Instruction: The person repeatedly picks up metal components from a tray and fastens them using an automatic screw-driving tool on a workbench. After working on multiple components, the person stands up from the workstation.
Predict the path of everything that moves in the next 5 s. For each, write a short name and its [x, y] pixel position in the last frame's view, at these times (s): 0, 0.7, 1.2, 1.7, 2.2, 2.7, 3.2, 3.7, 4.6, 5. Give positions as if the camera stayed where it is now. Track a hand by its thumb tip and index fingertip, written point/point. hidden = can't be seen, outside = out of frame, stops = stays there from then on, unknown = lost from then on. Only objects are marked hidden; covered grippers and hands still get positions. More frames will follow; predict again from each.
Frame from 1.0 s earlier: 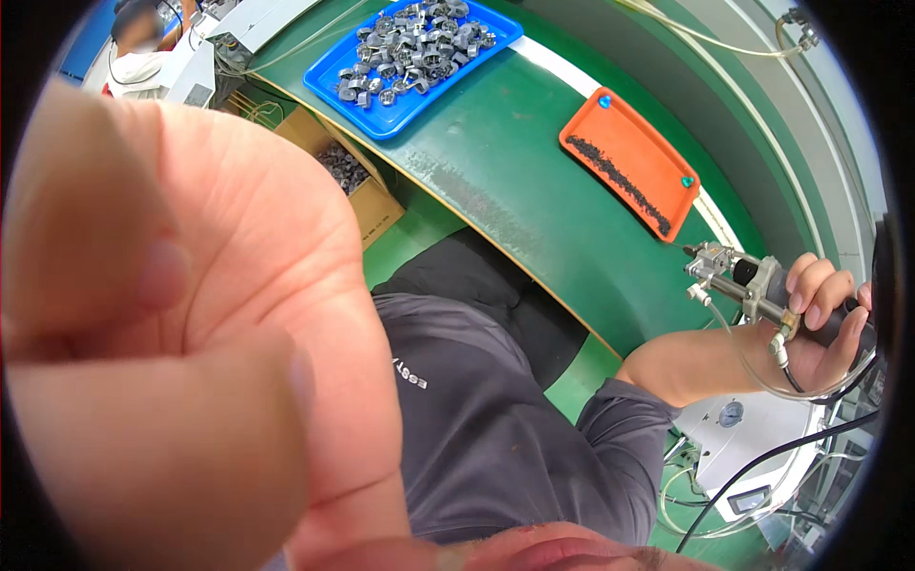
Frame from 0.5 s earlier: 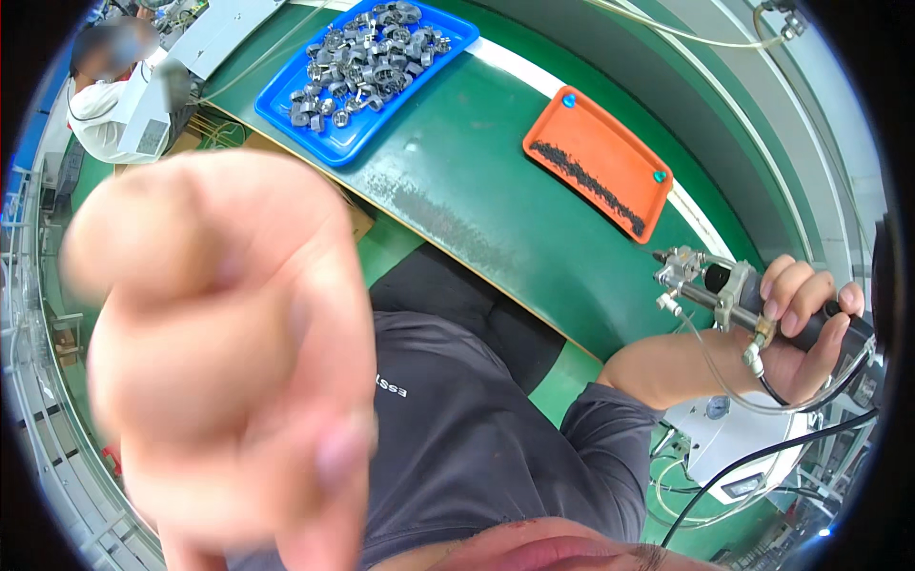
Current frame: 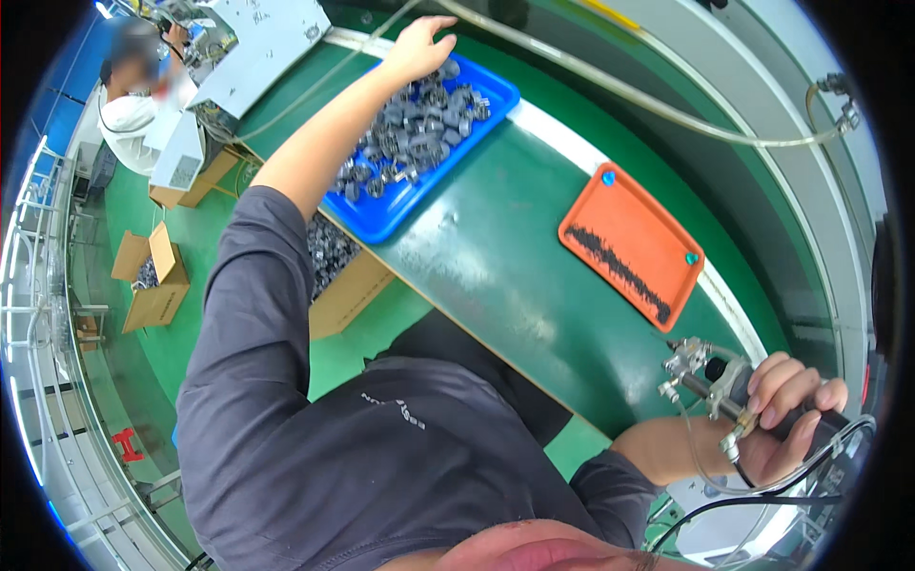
automatic screwdriver with air hoses: [738, 387] [760, 356] [756, 368] [734, 374] [717, 395] [698, 386] [688, 384] [688, 385] [692, 379] [703, 391]
small metal component: hidden hidden hidden [478, 39] [600, 344] [604, 338] [608, 340] stops
left hand: [449, 36]/[446, 20] [367, 36]/[362, 22] [368, 30]/[369, 25] [476, 53]/[483, 34] [588, 351]/[609, 337] [587, 341]/[601, 335] [595, 343]/[603, 338] stops
right hand: [810, 428]/[822, 388] [815, 396]/[828, 360] [808, 409]/[820, 370] [819, 444]/[836, 386] [795, 456]/[803, 403] [765, 481]/[773, 409] [772, 479]/[780, 415] [784, 449]/[781, 397] [783, 406]/[765, 370] [777, 453]/[767, 402]

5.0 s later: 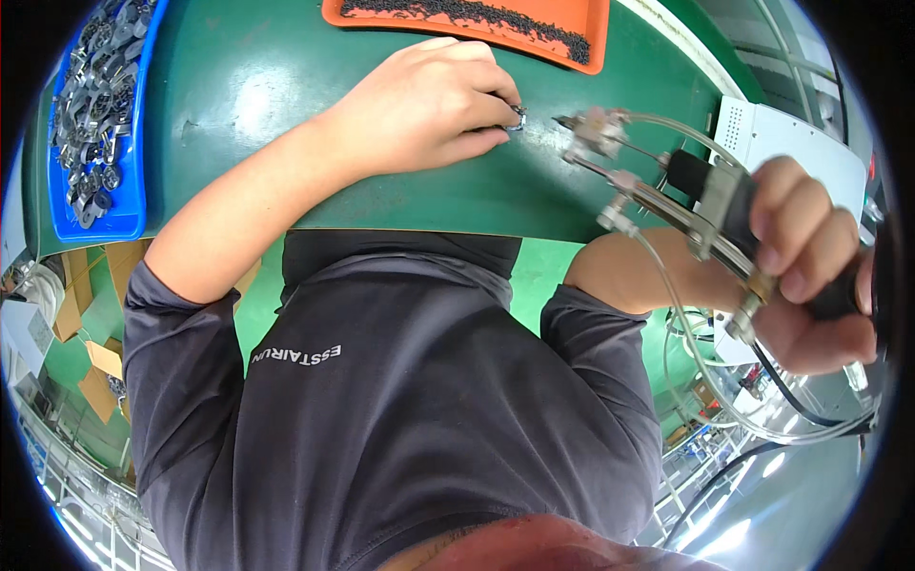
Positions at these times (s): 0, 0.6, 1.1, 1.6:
automatic screwdriver with air hoses: [722, 200] [697, 191] [668, 174] [685, 199]
right hand: [850, 355]/[853, 276] [816, 382]/[815, 297] [817, 307]/[795, 238] [833, 328]/[835, 260]

